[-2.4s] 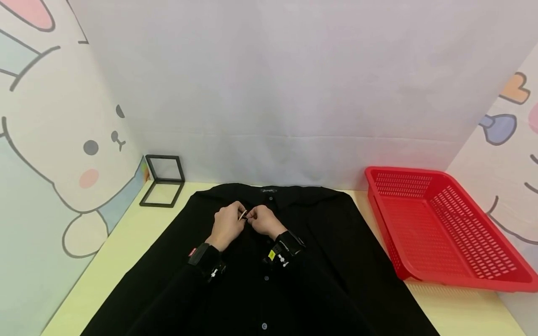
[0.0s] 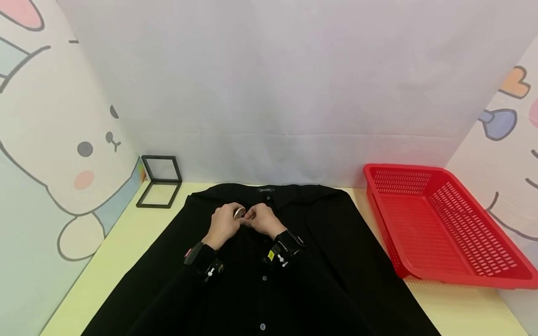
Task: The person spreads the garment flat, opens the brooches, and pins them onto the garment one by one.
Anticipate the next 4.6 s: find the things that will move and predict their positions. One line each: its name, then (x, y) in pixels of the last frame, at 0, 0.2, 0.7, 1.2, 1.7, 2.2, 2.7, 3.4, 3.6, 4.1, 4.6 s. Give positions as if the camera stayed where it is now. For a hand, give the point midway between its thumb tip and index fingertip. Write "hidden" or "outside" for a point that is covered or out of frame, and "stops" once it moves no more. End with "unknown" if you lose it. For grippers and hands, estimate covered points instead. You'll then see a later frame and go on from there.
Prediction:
left hand: (249, 214) (249, 214) (249, 214) (247, 213) (247, 214) (248, 213) (250, 216) (245, 224) (240, 232) (220, 249) (215, 260)
right hand: (247, 222) (248, 222) (247, 223) (247, 223) (247, 223) (247, 223) (252, 218) (256, 223) (259, 227) (303, 238) (318, 249)

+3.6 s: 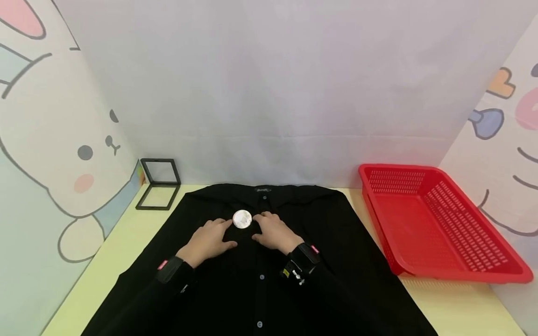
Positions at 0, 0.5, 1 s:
left hand: (238, 232) (219, 249) (213, 260)
right hand: (257, 227) (301, 237) (315, 248)

